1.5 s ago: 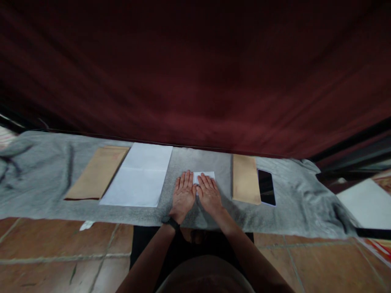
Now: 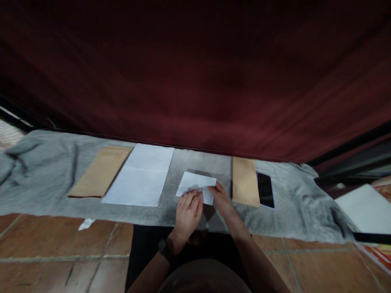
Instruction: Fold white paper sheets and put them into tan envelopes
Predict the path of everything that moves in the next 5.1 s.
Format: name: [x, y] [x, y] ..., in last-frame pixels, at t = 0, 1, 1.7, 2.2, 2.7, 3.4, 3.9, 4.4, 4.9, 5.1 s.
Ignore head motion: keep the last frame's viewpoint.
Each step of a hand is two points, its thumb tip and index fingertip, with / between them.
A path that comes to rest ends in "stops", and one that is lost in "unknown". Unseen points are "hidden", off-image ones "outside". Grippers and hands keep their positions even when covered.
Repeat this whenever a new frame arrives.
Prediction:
left hand: [202, 201]/[204, 193] [198, 191]/[200, 179] [187, 189]/[186, 178] [185, 192]/[188, 182] [207, 190]/[207, 179] [201, 192]/[199, 179] [198, 192]/[197, 178] [195, 191]/[192, 178] [203, 191]/[200, 179] [202, 192]/[202, 179]

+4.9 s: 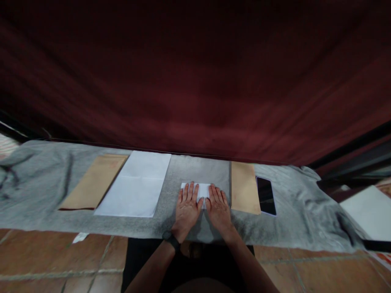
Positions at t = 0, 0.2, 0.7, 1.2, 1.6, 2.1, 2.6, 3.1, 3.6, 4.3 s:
folded white paper sheet: [199, 195] [199, 194] [199, 196] [197, 197] [196, 198] [197, 197] [197, 195] [204, 196] [202, 207] [203, 208]
left hand: [201, 200]/[198, 186] [200, 200]/[200, 186] [196, 202]/[192, 188] [202, 207]/[204, 193] [204, 214]/[206, 199] [204, 219]/[206, 201] [201, 215]/[203, 199] [187, 203]/[196, 192] [190, 223]/[200, 211] [196, 210]/[194, 194]
right hand: [209, 200]/[209, 188] [207, 200]/[207, 187] [208, 202]/[209, 189] [208, 202]/[208, 189] [208, 203]/[209, 189] [213, 197]/[213, 189] [210, 192]/[209, 195] [220, 198]/[213, 198] [213, 210]/[208, 200] [207, 217]/[216, 200]

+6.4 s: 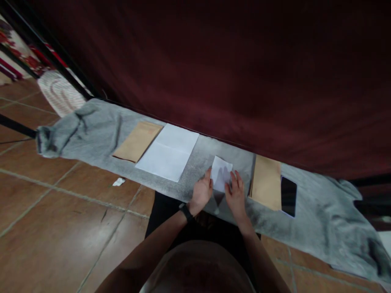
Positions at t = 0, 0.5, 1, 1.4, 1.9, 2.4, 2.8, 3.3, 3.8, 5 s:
folded white paper sheet: [221, 174] [222, 174] [221, 179] [224, 180] [225, 178] [219, 184] [219, 181] [220, 182] [220, 178] [219, 178]
right hand: [226, 185]/[230, 174] [217, 196]/[218, 180] [229, 194]/[219, 190] [233, 196]/[223, 191] [234, 187]/[232, 185] [232, 189]/[231, 187] [226, 190]/[225, 191] [230, 189]/[226, 180] [222, 187]/[225, 176] [224, 182]/[225, 172]

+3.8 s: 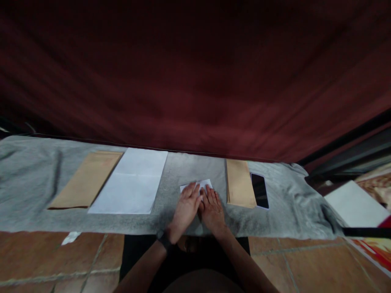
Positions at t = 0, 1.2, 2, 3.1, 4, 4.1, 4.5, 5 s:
left hand: [198, 196]/[199, 185] [199, 203]/[200, 189] [199, 226]/[200, 203] [183, 214]/[194, 203] [181, 198]/[181, 194] [179, 197]/[179, 191] [191, 201]/[192, 189] [197, 208]/[195, 192]
right hand: [202, 203]/[202, 190] [202, 197]/[201, 185] [203, 199]/[202, 186] [206, 203]/[207, 190] [208, 192]/[209, 185] [208, 194]/[211, 183] [207, 197]/[202, 192] [207, 198]/[202, 192]

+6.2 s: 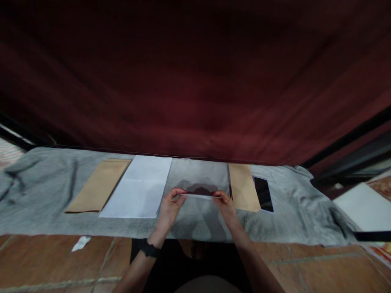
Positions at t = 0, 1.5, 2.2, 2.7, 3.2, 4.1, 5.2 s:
folded white paper sheet: [200, 196] [200, 204] [204, 206] stops
left hand: [185, 195]/[184, 195] [200, 210]/[196, 195] [199, 210]/[197, 195] [198, 210]/[197, 196] [192, 199]/[193, 191] [190, 199]/[193, 196] [192, 198]/[193, 196]
right hand: [213, 199]/[212, 198] [203, 211]/[202, 197] [207, 214]/[213, 198] [208, 214]/[215, 198] [208, 214]/[215, 198] [208, 213]/[211, 198] [216, 201]/[216, 197]

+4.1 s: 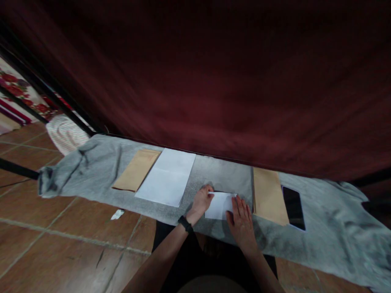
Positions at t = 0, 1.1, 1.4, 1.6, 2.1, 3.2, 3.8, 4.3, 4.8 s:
folded white paper sheet: [222, 206] [223, 207] [224, 206] [226, 207] [227, 208] [224, 198] [223, 199] stops
left hand: [210, 195]/[213, 193] [213, 195]/[214, 193] [214, 197]/[215, 189] [214, 197]/[218, 192] [213, 200]/[222, 194] [211, 199]/[206, 187] [208, 202]/[210, 190] [208, 203]/[213, 193] [168, 182]/[163, 175]
right hand: [228, 213]/[233, 198] [237, 203]/[237, 198] unknown

